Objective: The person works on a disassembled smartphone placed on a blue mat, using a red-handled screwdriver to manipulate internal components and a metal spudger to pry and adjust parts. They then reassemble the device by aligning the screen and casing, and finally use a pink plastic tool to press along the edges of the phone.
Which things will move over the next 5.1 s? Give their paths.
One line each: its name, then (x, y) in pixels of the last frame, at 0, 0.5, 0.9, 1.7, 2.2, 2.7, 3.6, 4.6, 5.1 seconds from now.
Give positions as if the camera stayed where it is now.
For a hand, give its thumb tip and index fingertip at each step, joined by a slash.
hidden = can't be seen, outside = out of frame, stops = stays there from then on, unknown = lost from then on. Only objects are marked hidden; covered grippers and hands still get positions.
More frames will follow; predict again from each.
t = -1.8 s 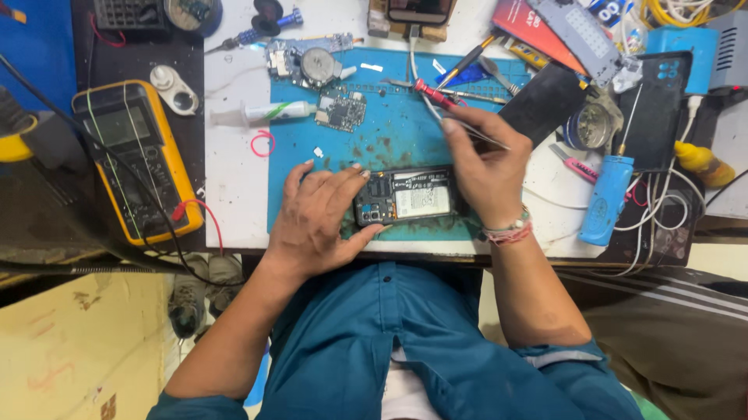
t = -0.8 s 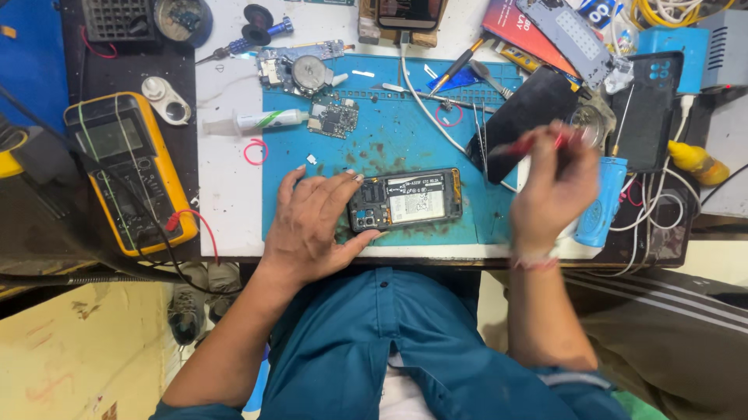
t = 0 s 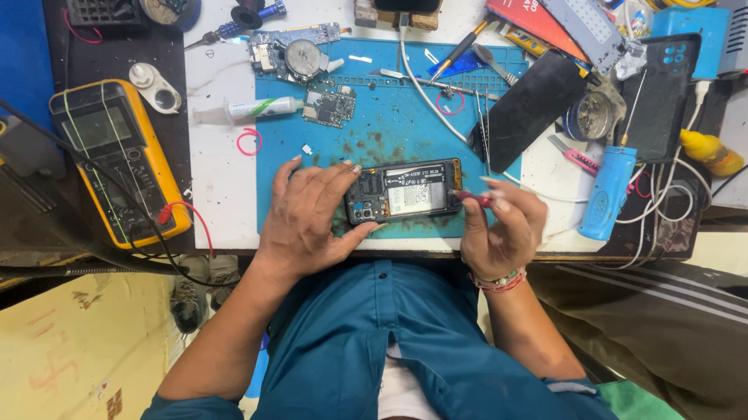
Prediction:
black smartphone: (404, 191) (404, 191) (401, 190) (398, 192) (381, 174) (380, 166) (395, 188) (393, 181) (385, 181)
red-handled screwdriver: (479, 199) (461, 199) (462, 189) (446, 95) (470, 101) stops
left hand: (372, 227)/(354, 170) (371, 228)/(353, 167) (369, 228)/(350, 166) (367, 228)/(340, 161) (368, 217)/(299, 138) (367, 219)/(300, 142) (379, 195)/(419, 169) (381, 192)/(424, 173) (382, 193)/(418, 167)
right hand: (472, 201)/(498, 199) (463, 198)/(468, 196) (465, 201)/(468, 191) (447, 136)/(449, 107) (398, 169)/(386, 148) (392, 154)/(387, 139) (429, 198)/(470, 188) (437, 199)/(468, 196) (431, 203)/(452, 201)

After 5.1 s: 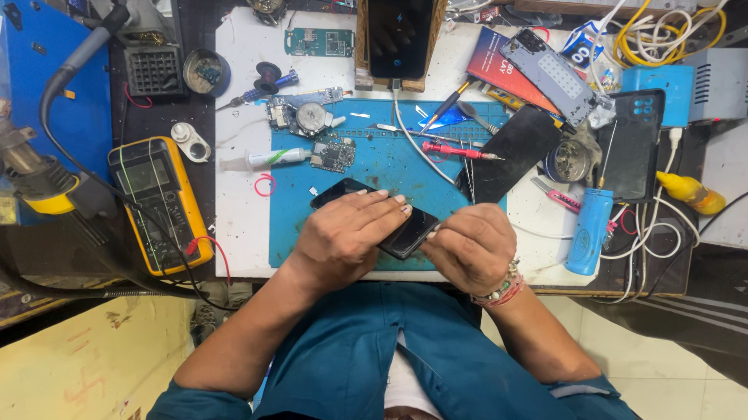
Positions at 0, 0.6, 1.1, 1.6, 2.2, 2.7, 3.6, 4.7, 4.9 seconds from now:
black smartphone: (376, 219) (383, 228) (379, 231) (372, 230) (393, 221) (366, 217) (386, 201) (356, 190) (359, 189)
left hand: (375, 230)/(404, 207) (387, 237)/(412, 214) (394, 245)/(409, 220) (390, 243)/(389, 228) (371, 234)/(372, 218) (358, 225)/(363, 207) (371, 218)/(368, 209) (370, 197)/(363, 173) (372, 200)/(361, 173)
right hand: (418, 238)/(433, 236) (421, 251)/(437, 250) (425, 253)/(436, 256) (428, 242)/(433, 246) (412, 235)/(420, 228) (386, 228)/(387, 222) (410, 222)/(454, 165) (403, 248)/(403, 226) (403, 250)/(405, 228)

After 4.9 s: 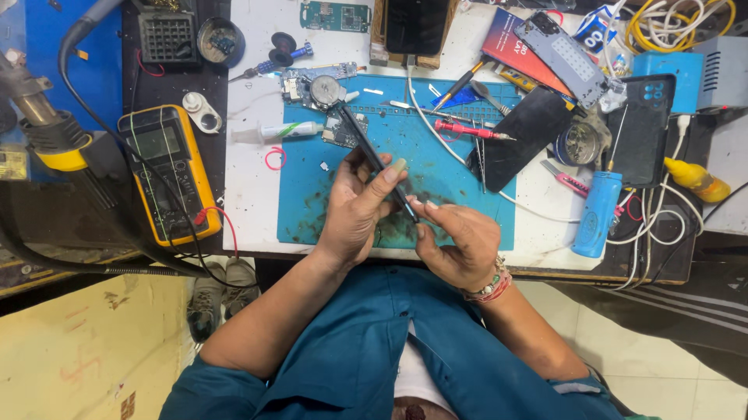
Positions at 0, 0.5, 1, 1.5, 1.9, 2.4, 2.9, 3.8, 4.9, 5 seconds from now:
black smartphone: (379, 163) (415, 190) (397, 168) (381, 178) (378, 174) (377, 181) (379, 179) (387, 185) (405, 218) (403, 213)
left hand: (390, 175)/(378, 149) (412, 211)/(403, 148) (378, 185)/(377, 150) (390, 169)/(390, 152) (402, 178)/(377, 143) (411, 192)/(367, 140) (414, 194)/(377, 144) (403, 212)/(374, 146) (424, 235)/(420, 173) (423, 235)/(420, 173)
right hand: (421, 225)/(427, 200) (459, 200)/(451, 159) (428, 217)/(437, 182) (430, 222)/(430, 203) (432, 226)/(430, 210) (424, 233)/(424, 215) (419, 226)/(419, 205) (414, 189)/(423, 157) (444, 195)/(429, 189) (444, 193)/(427, 186)

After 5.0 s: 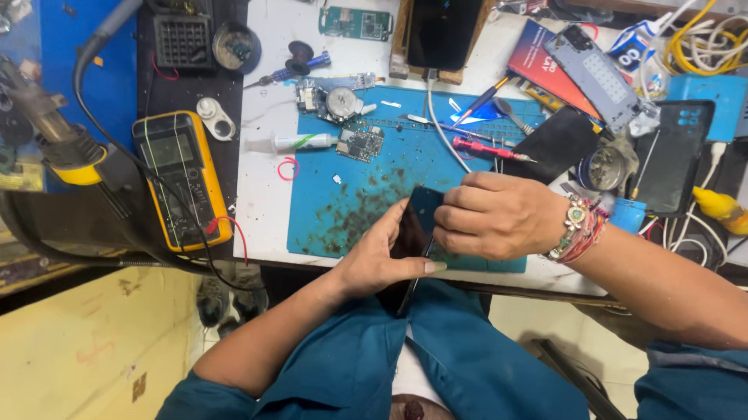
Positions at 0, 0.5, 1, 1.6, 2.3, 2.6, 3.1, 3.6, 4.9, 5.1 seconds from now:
black smartphone: (411, 247) (412, 242) (411, 246) (409, 247) (409, 243) (403, 203) (392, 203) (380, 204) (371, 216) (367, 217)
black phone midframe: hidden hidden hidden hidden hidden hidden hidden (390, 198) (411, 176) (432, 154)
left hand: (430, 270)/(431, 201) (426, 265)/(431, 204) (426, 267)/(429, 202) (430, 269)/(425, 202) (425, 257)/(423, 189) (418, 218)/(404, 159) (398, 214)/(380, 145) (360, 187)/(356, 146) (348, 184)/(340, 161) (336, 184)/(335, 158)
right hand: (456, 236)/(439, 228) (454, 216)/(441, 207) (454, 221)/(441, 212) (455, 225)/(438, 215) (448, 211)/(447, 177) (425, 235)/(421, 207) (413, 243)/(414, 236) (394, 249)/(402, 240) (415, 221)/(421, 215) (462, 179)/(463, 177)

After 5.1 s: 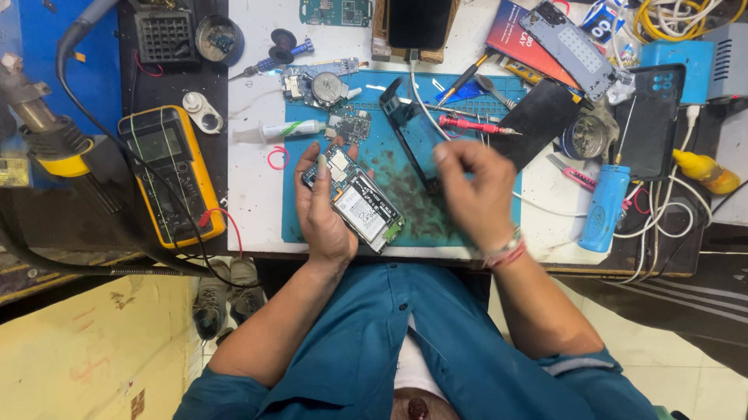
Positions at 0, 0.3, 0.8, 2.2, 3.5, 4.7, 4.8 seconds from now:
black smartphone: (354, 199) (353, 201) (376, 208) (378, 213) (391, 210) stops
black phone midframe: (411, 134) (424, 126) stops
left hand: (320, 168)/(318, 146) (306, 168)/(320, 142) (296, 208)/(307, 164) (382, 238)/(361, 190) (382, 238)/(365, 189) (415, 245)/(415, 217) (418, 245)/(421, 213)
right hand: (440, 152)/(442, 151) (444, 150)/(456, 129) (403, 250)/(411, 173) (389, 198)/(377, 186) (440, 222)/(446, 204) (459, 209)/(461, 203) (451, 219)/(450, 211)

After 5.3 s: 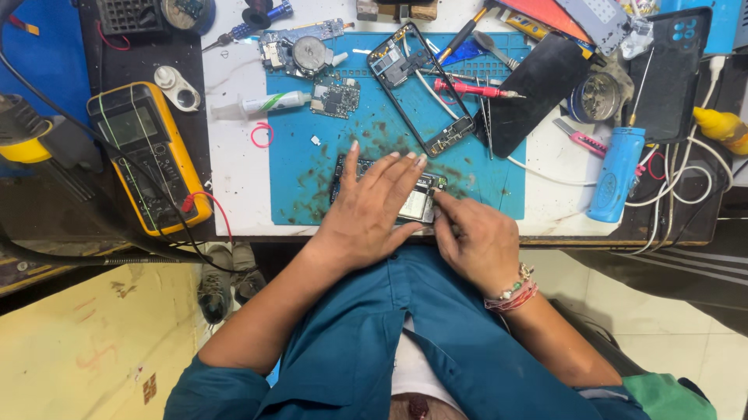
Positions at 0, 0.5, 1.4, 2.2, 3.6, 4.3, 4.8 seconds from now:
black smartphone: (392, 192) (398, 190) (347, 152) (364, 189) (336, 172) (331, 174) (331, 178)
pink utility knife: (584, 140) (584, 140) (584, 140) (564, 138) (499, 245) (496, 257) (487, 267)
left hand: (420, 228)/(420, 161) (421, 229)/(431, 170) (300, 115)/(356, 94) (312, 147)/(381, 134) (259, 141)/(332, 107) (248, 151)/(333, 118) (246, 165)/(325, 120)
right hand: (437, 213)/(436, 193) (452, 203)/(464, 172) (446, 188)/(452, 171) (567, 144)/(571, 140) (440, 229)/(435, 205) (433, 234)/(427, 217) (427, 232)/(423, 217)

